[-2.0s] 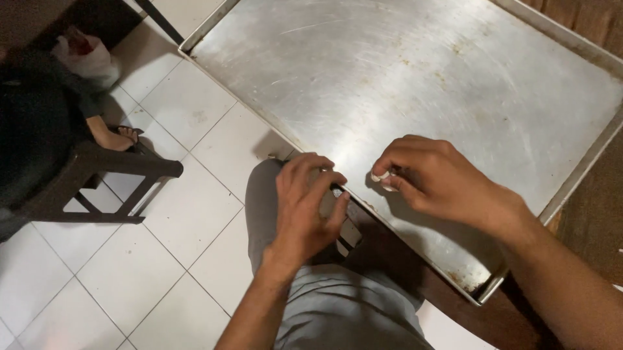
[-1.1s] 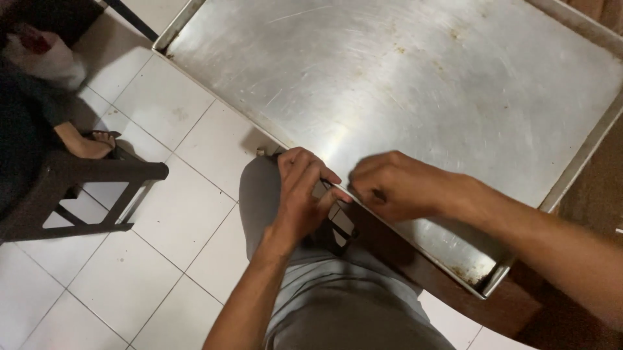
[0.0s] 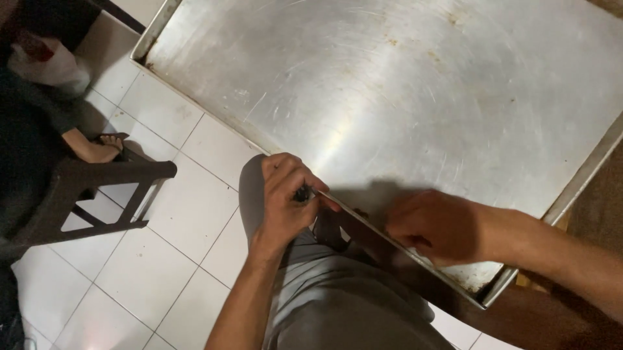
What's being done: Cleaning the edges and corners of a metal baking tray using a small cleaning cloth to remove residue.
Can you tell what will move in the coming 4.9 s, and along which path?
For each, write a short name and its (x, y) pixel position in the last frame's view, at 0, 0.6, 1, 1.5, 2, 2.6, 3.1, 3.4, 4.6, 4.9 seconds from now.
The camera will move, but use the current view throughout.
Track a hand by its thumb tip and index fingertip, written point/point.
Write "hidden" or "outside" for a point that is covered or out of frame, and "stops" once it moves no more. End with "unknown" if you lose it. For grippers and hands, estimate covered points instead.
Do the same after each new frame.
metal baking tray: (394, 86) (388, 90) (376, 95) (379, 97) (378, 95) (383, 140) (424, 150) (419, 153) (433, 154) (440, 130)
small white cleaning cloth: hidden (314, 179) (500, 33) (477, 25) (322, 122) (526, 9) outside outside (347, 12) (366, 26)
left hand: (337, 187)/(323, 191) (335, 213)/(316, 194) (360, 229)/(340, 214) (381, 230)/(373, 231) (415, 245)/(422, 239) (248, 269)/(229, 224) (258, 247)/(217, 200) (259, 248)/(218, 197) (250, 205)/(217, 158) (245, 166)/(220, 135)
right hand: (410, 245)/(419, 243) (324, 172)/(317, 180) (511, 29)/(494, 19) (492, 24)/(471, 21) (329, 119)/(312, 127) (525, 12)/(525, 3) (249, 178)/(243, 187) outside (350, 20)/(350, 16) (235, 142)/(240, 145)

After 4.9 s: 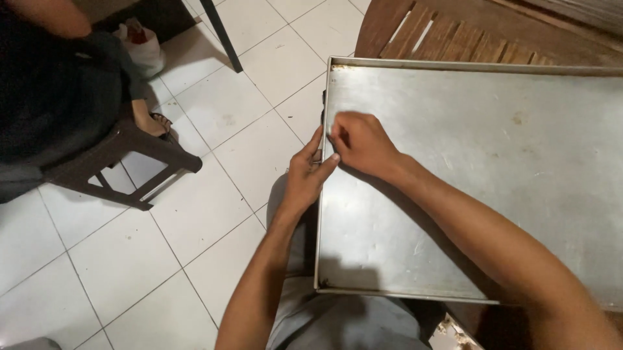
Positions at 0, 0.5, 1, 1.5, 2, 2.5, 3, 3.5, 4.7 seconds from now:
small white cleaning cloth: (449, 93) (468, 113) (488, 134) (332, 245) (357, 234) (374, 227) (382, 232) (389, 227) (383, 202)
left hand: (331, 160)/(318, 132) (333, 153)/(321, 127) (329, 154)/(318, 129) (343, 129)/(339, 111) (343, 148)/(339, 135) (368, 229)/(369, 214) (383, 238)/(379, 219) (382, 227)/(382, 212) (372, 204)/(370, 194)
right hand: (335, 137)/(340, 140) (437, 130)/(436, 120) (500, 148)/(487, 140) (343, 245)/(329, 254) (362, 226)/(346, 228) (387, 216)/(379, 215) (389, 226)/(390, 223) (406, 211)/(405, 214) (399, 197)/(430, 167)

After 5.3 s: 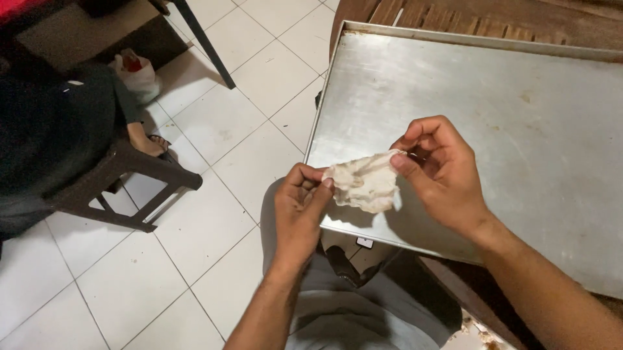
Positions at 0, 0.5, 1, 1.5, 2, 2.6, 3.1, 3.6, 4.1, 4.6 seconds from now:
small white cleaning cloth: (365, 181) (365, 175) (393, 209) (369, 181) (369, 190) (373, 172) (379, 181) (383, 185) (361, 175) (365, 184)
left hand: (329, 182)/(327, 182) (327, 177)/(306, 165) (375, 211)/(365, 164) (343, 195)/(340, 170) (348, 217)/(361, 179) (349, 195)/(337, 151) (376, 198)/(364, 190) (372, 195)/(367, 180) (351, 181)/(348, 181) (346, 186)/(343, 182)
right hand: (397, 157)/(412, 138) (373, 178)/(375, 159) (391, 174)/(395, 163) (409, 143)/(415, 132) (367, 197)/(374, 174) (393, 176)/(397, 160) (407, 145)/(391, 152) (392, 159)/(381, 164) (363, 190)/(359, 159) (369, 190)/(369, 185)

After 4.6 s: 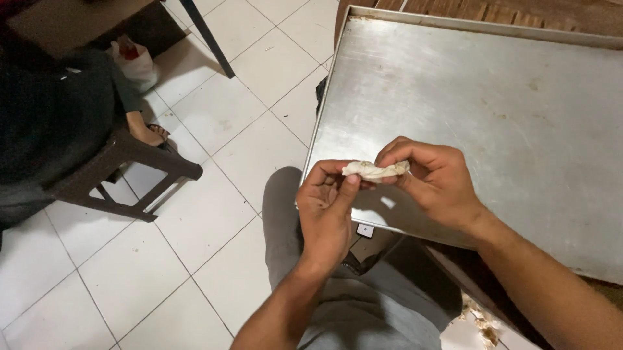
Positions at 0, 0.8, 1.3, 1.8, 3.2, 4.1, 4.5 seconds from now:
metal baking tray: (492, 134) (483, 141) (488, 143) (486, 140) (492, 144) stops
small white cleaning cloth: (375, 170) (327, 224) (305, 206) (302, 198) (359, 182) (324, 129) (361, 125)
left hand: (355, 173)/(352, 168) (297, 188)/(301, 161) (302, 188)/(310, 176) (294, 178)/(299, 167) (289, 155)/(301, 134) (297, 171)/(310, 146) (304, 171)/(315, 146)
right hand: (378, 176)/(378, 172) (320, 241)/(316, 224) (317, 201)/(314, 210) (311, 193)/(313, 204) (349, 179)/(351, 173) (334, 136)/(346, 142) (335, 143)/(346, 147)

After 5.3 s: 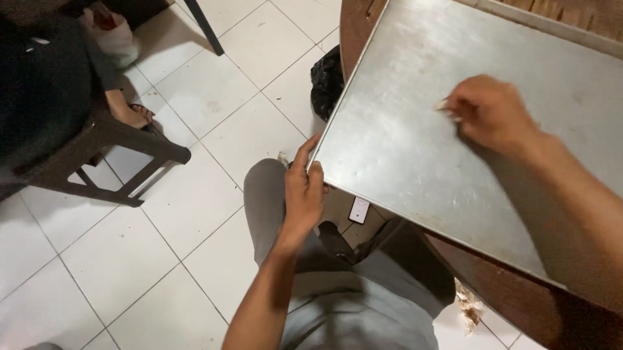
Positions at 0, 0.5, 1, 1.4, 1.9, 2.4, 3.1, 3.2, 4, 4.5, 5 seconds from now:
metal baking tray: (516, 136) (512, 141) (512, 136) (496, 109) (488, 94) (483, 72) (470, 63) (469, 62) (460, 42) (463, 37) (460, 48)
small white cleaning cloth: (446, 108) (477, 230) (349, 165) (475, 227) (534, 226) (488, 207) (425, 181) (394, 177) (433, 169) (416, 165) (365, 157)
left hand: (314, 163)/(322, 135) (309, 147)/(319, 126) (374, 190)/(347, 175) (345, 178)/(318, 178) (370, 208)/(329, 204) (368, 180)/(331, 188) (318, 148)/(313, 174) (312, 144)/(306, 170) (304, 137)/(298, 162) (305, 134)/(297, 158) (359, 145)/(351, 158)
right hand: (463, 111)/(454, 114) (483, 233)/(493, 234) (348, 160)/(350, 163) (487, 232)/(477, 235) (531, 226)/(515, 218) (380, 177)/(375, 191) (432, 177)/(441, 184) (397, 168)/(409, 181) (438, 164)/(450, 172) (422, 155)/(433, 166) (368, 155)/(373, 149)

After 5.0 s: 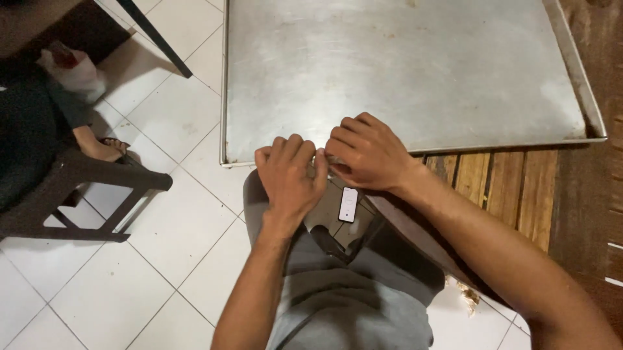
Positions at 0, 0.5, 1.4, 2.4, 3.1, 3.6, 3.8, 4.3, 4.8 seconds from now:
metal baking tray: (394, 47) (387, 43) (389, 41) (380, 39) (372, 32) (373, 29) (372, 28) (378, 45) (403, 55)
small white cleaning cloth: (328, 161) (488, 150) (427, 149) (438, 145) (519, 141) (335, 139) (428, 143) (548, 144) (371, 118)
left hand: (318, 151)/(312, 165) (303, 148)/(301, 159) (309, 148)/(307, 158) (293, 138)/(290, 149) (284, 132)/(282, 143) (286, 127)/(278, 137) (305, 134)/(273, 136) (301, 127)/(258, 133) (342, 112)/(287, 122)
right hand: (330, 158)/(334, 152) (501, 143)/(495, 135) (417, 147)/(427, 137) (429, 144)/(434, 132) (510, 141)/(525, 131) (326, 144)/(345, 133) (418, 149)/(427, 133) (544, 138)/(557, 135) (362, 113)/(372, 114)

